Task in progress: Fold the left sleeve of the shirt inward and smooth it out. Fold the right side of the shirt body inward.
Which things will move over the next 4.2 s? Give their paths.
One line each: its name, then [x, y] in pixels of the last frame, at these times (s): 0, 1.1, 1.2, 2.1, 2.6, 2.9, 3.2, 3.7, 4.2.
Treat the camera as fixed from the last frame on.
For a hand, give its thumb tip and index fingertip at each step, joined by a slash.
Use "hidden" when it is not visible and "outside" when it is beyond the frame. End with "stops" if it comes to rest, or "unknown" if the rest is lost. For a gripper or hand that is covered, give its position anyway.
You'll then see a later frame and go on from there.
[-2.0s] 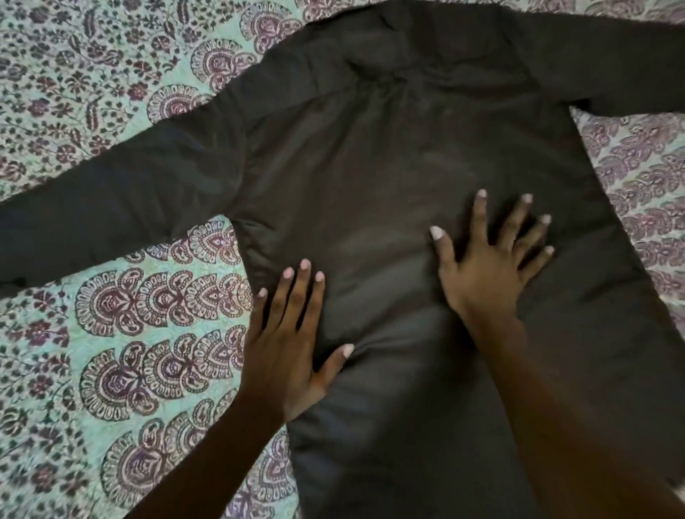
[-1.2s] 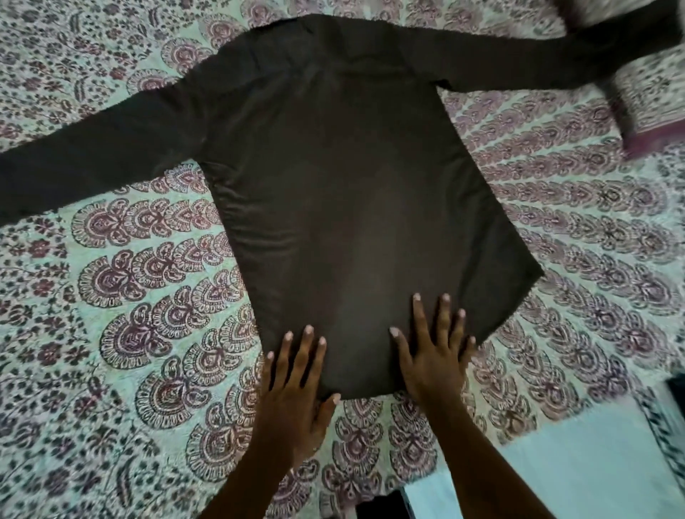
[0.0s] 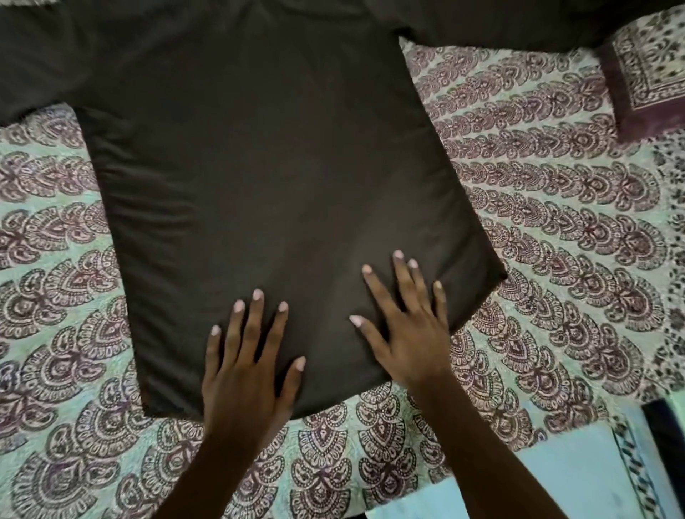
dark brown long-sleeved shirt: [273, 166] [273, 166] [273, 166] [273, 166] [273, 166] [273, 166] [216, 114] [356, 181] [296, 226]
left hand: [295, 360]/[277, 309] [208, 399]/[195, 352] [202, 391]/[189, 337] outside outside outside outside outside [110, 71]/[103, 72]
right hand: [359, 317]/[374, 270] [306, 414]/[327, 365] [271, 386]/[284, 336] [44, 311]/[43, 298] outside outside outside outside/[9, 36] outside

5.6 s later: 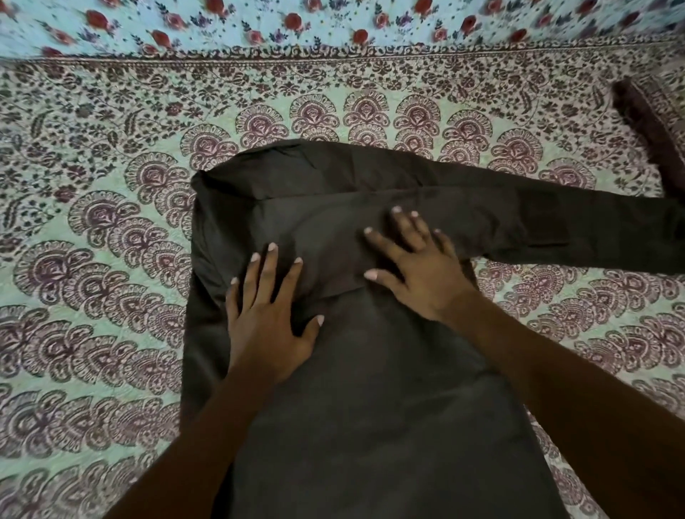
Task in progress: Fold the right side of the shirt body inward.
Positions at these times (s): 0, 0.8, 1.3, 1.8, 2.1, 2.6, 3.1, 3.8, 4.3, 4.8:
dark brown long-sleeved shirt: [359, 375] [377, 351] [378, 375] [370, 385] [368, 396] [371, 383] [368, 386] [370, 355] stops
left hand: [318, 317]/[295, 263] outside outside outside outside outside outside outside [249, 474]/[214, 409] [249, 474]/[217, 406]
right hand: [371, 270]/[371, 229] [240, 418]/[236, 361] outside/[253, 518] outside outside outside outside [241, 454]/[228, 400] [233, 377]/[209, 337] [207, 315]/[216, 253]

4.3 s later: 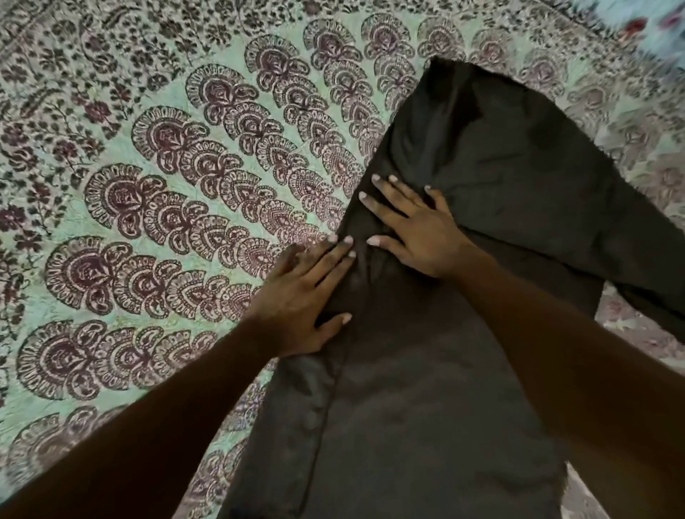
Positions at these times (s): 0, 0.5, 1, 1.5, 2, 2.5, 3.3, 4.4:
dark brown long-sleeved shirt: [460, 305] [460, 305] [457, 300] [461, 303] [452, 303] [462, 302] [462, 302] [408, 289]
left hand: [346, 312]/[345, 249] [345, 312]/[345, 249] [345, 313]/[346, 250] [345, 314]/[346, 251] [344, 314]/[346, 250] [330, 370]/[340, 296] outside/[301, 494] [572, 318]/[566, 249]
right hand: [372, 236]/[366, 195] [378, 176]/[403, 135] [418, 86]/[442, 56] [433, 53]/[435, 54] [395, 142]/[410, 138] [347, 257]/[366, 221] [354, 440]/[352, 391] outside

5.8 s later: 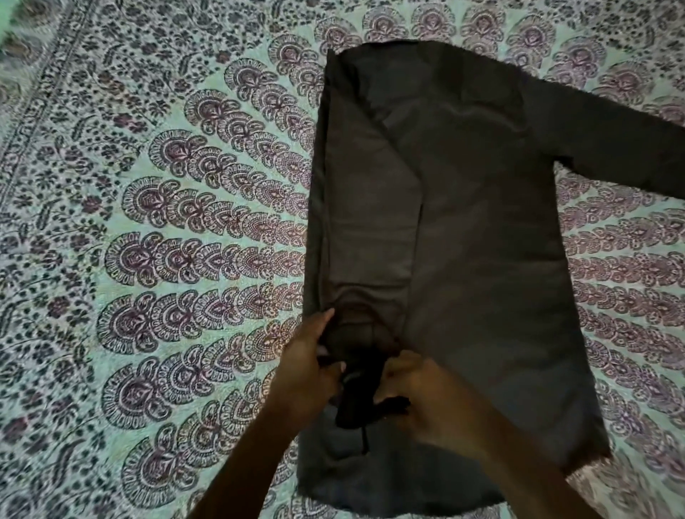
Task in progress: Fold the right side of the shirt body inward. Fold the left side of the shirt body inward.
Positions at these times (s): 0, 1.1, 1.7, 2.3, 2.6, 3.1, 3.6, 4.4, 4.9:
left hand: [336, 368]/[333, 309] [375, 385]/[350, 312] [358, 267]/[340, 221] [353, 267]/[342, 220] [352, 268]/[341, 219] [354, 265]/[340, 214] [359, 319]/[348, 275] [472, 301]/[466, 263] [661, 239]/outside
right hand: [389, 415]/[373, 408] [380, 386]/[367, 360] [366, 225]/[352, 201] [336, 104]/[354, 67] [325, 119]/[329, 84] [365, 213]/[360, 175] [378, 289]/[381, 248] [545, 277]/[545, 259] outside

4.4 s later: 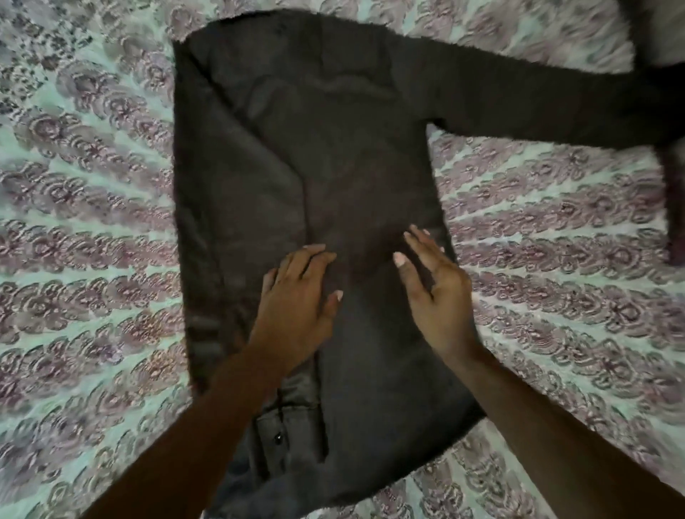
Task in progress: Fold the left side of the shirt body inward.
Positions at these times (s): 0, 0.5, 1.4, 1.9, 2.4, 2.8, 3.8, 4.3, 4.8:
dark brown long-sleeved shirt: [316, 225] [316, 225] [311, 214] [317, 237] [320, 229] [310, 226] [291, 229] [283, 227] [294, 246]
left hand: [338, 294]/[331, 254] [528, 189]/[540, 119] [453, 79]/[468, 100] [207, 126]/[219, 122] [76, 127]/[83, 131] [117, 152]/[93, 103] [280, 189]/[301, 155] [393, 220]/[391, 192] [414, 309]/[393, 260]
right hand: [399, 257]/[405, 235] [675, 135]/[665, 137] [504, 160]/[497, 138] [203, 187]/[186, 159] [232, 193]/[234, 164] [215, 174]/[214, 166] [353, 210]/[376, 185] [403, 315]/[411, 284] [416, 447]/[415, 408]

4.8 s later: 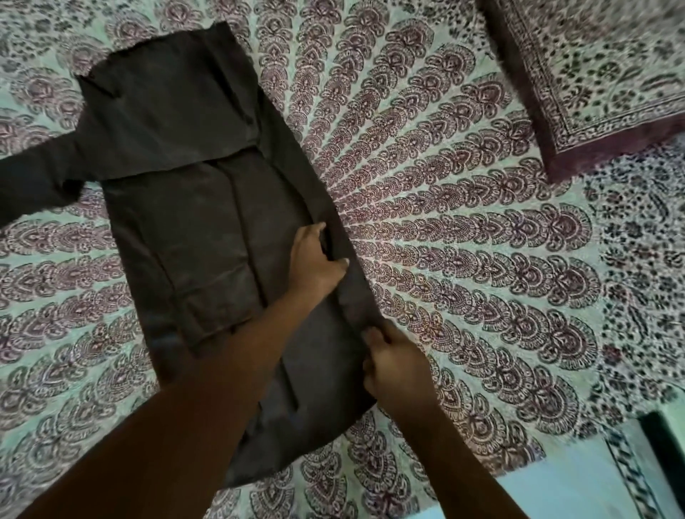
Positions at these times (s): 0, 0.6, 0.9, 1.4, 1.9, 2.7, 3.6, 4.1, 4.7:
dark brown long-sleeved shirt: [230, 230] [224, 226] [220, 223] [220, 221] [219, 225] [226, 224] [229, 222] [217, 206] [216, 212]
left hand: [348, 262]/[323, 226] [349, 330]/[342, 282] [358, 339]/[317, 294] [358, 362]/[318, 281] [361, 367]/[319, 277] [323, 252]/[308, 239] [306, 222]/[287, 200] stops
right hand: [371, 375]/[366, 344] [354, 376]/[343, 358] [365, 331]/[350, 305] [313, 231]/[302, 203] [284, 182]/[256, 170] [292, 181]/[276, 167] [229, 86]/[216, 69] [199, 43]/[196, 33] [225, 81]/[225, 62]

